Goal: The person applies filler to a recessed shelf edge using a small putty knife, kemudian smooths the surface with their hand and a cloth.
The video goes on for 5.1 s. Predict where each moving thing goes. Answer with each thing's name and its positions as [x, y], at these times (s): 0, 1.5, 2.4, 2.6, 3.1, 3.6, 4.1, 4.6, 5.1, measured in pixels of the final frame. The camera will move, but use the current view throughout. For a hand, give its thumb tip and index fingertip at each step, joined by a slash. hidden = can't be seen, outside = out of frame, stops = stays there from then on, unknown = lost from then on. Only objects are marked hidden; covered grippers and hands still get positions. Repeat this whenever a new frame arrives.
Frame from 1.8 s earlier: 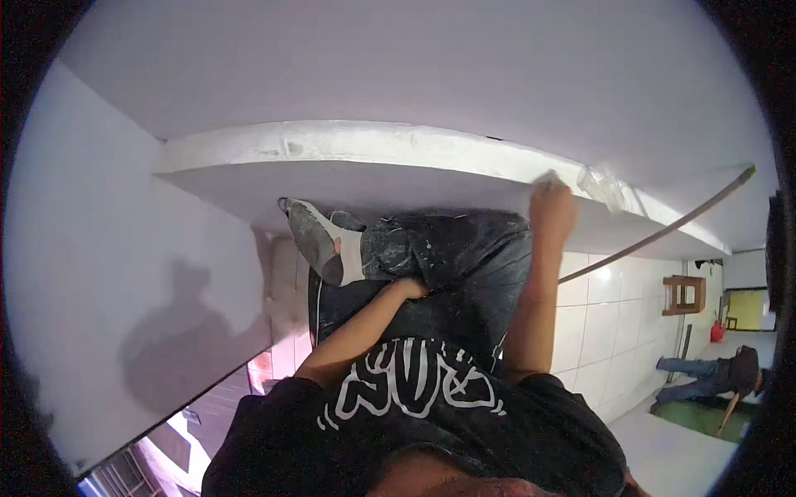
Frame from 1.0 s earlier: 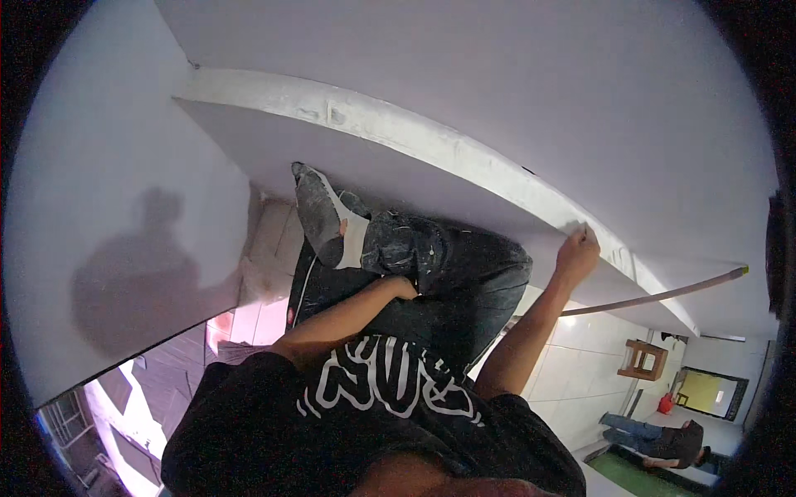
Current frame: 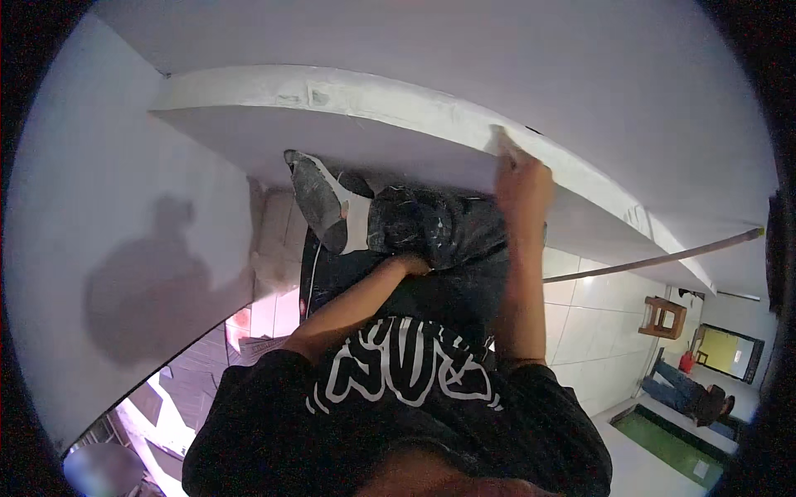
small folded sandpaper-like smoothing tool: [507, 145] [508, 146] [527, 169] [583, 211] [444, 135] [479, 129] [575, 173] [547, 170] [544, 153]
right hand: [512, 160]/[514, 145] [509, 158]/[511, 164] [521, 185]/[525, 166] [575, 204]/[584, 188] [455, 152]/[452, 125] [474, 147]/[474, 153] [570, 179]/[573, 173] [544, 173]/[550, 157] [538, 156]/[544, 147]

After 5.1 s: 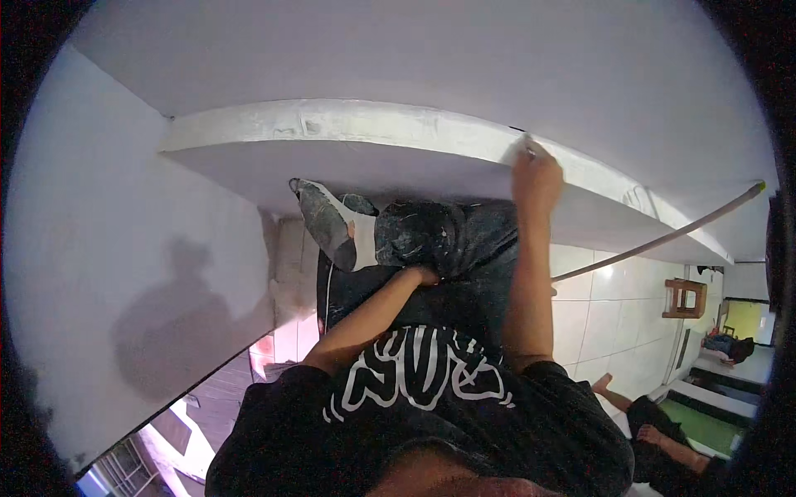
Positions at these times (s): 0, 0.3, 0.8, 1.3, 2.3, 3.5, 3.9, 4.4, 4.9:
small folded sandpaper-like smoothing tool: [529, 147] [523, 146] [462, 134] [548, 153] [468, 128] [493, 137] [529, 147] [409, 122] [507, 146]
left hand: [446, 276]/[450, 257] [443, 280]/[447, 262] [437, 282]/[440, 267] [445, 277]/[448, 262] [434, 283]/[435, 272] [441, 280]/[440, 271] [443, 272]/[441, 265] [448, 266]/[444, 260] [442, 272]/[439, 267]
right hand: [522, 151]/[527, 141] [521, 148]/[525, 139] [460, 141]/[468, 144] [546, 155]/[548, 157] [466, 132]/[468, 132] [487, 139]/[491, 140] [526, 153]/[528, 148] [407, 130]/[407, 132] [503, 152]/[506, 142]

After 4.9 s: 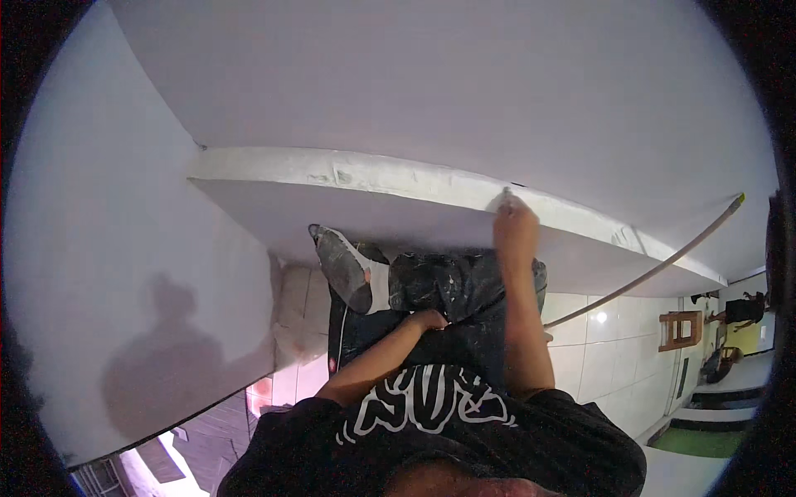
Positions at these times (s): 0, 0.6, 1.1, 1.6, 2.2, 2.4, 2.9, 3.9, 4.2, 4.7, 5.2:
small folded sandpaper-like smoothing tool: [507, 199] [463, 221] [450, 200] [448, 188] [453, 184] [461, 199] [461, 191] [452, 179] [468, 207] [446, 177] [452, 204]
right hand: [504, 204]/[506, 196] [466, 233]/[470, 209] [452, 216]/[453, 189] [450, 207]/[452, 180] [460, 202]/[454, 174] [471, 218]/[460, 190] [472, 207]/[459, 179] [459, 191]/[448, 167] [481, 220]/[466, 198] [457, 188]/[456, 187] [467, 221]/[455, 202]

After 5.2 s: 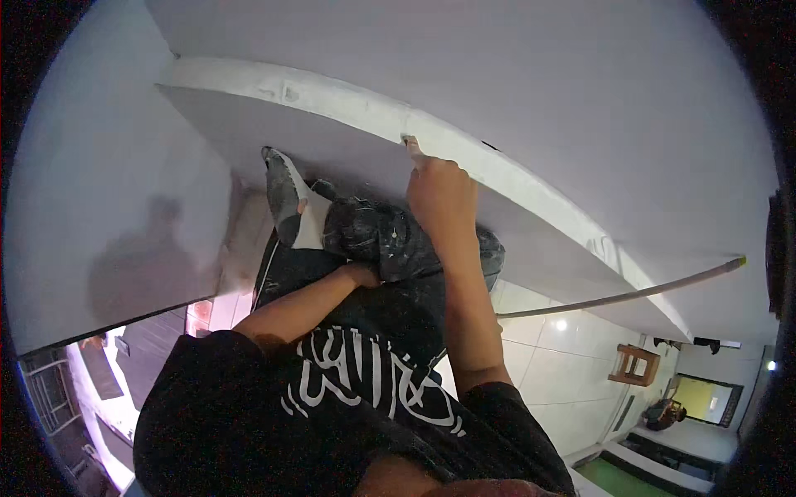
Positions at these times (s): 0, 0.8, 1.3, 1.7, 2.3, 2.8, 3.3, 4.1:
small folded sandpaper-like smoothing tool: [412, 150] [432, 163] [430, 157] [418, 136] [434, 163] [437, 139] [440, 153] [438, 139]
right hand: [422, 173]/[416, 150] [435, 180]/[433, 153] [432, 169]/[431, 135] [412, 138]/[424, 118] [426, 171]/[430, 146] [445, 157]/[440, 124] [447, 163]/[438, 138] [444, 152]/[438, 130]

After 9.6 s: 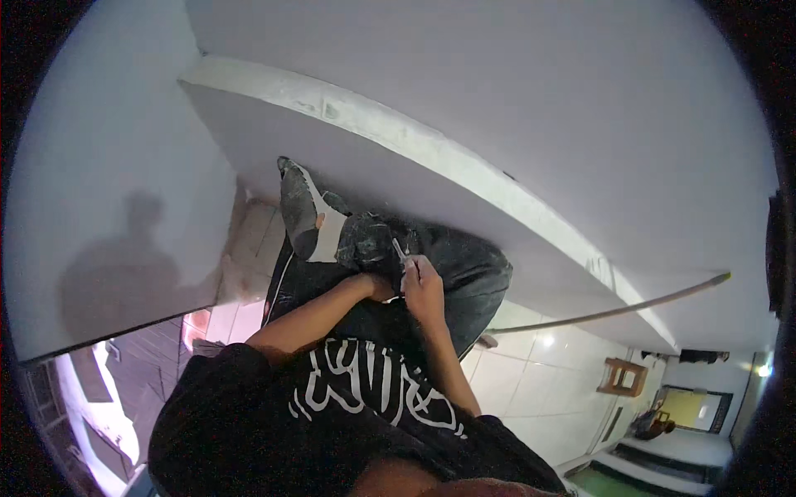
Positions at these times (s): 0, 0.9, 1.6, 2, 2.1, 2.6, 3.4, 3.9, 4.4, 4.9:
small folded sandpaper-like smoothing tool: [402, 255] [373, 277] [343, 262] [344, 245] [350, 253] [377, 282] [362, 306] [371, 290] [379, 276] [394, 262]
left hand: [388, 297]/[389, 294] [373, 271]/[366, 274] [342, 251]/[346, 258] [342, 254]/[341, 260] [347, 259]/[345, 263] [370, 287]/[369, 279] [368, 303]/[357, 311] [367, 248]/[380, 257] [374, 249]/[390, 253] [387, 243]/[392, 246]
right hand: [410, 261]/[407, 259] [381, 279]/[378, 281] [362, 270]/[387, 236] [344, 285]/[354, 250] [350, 283]/[354, 259] [379, 285]/[376, 290] [375, 300]/[376, 309] [383, 300]/[381, 274] [383, 279]/[382, 275] [400, 259]/[402, 257]

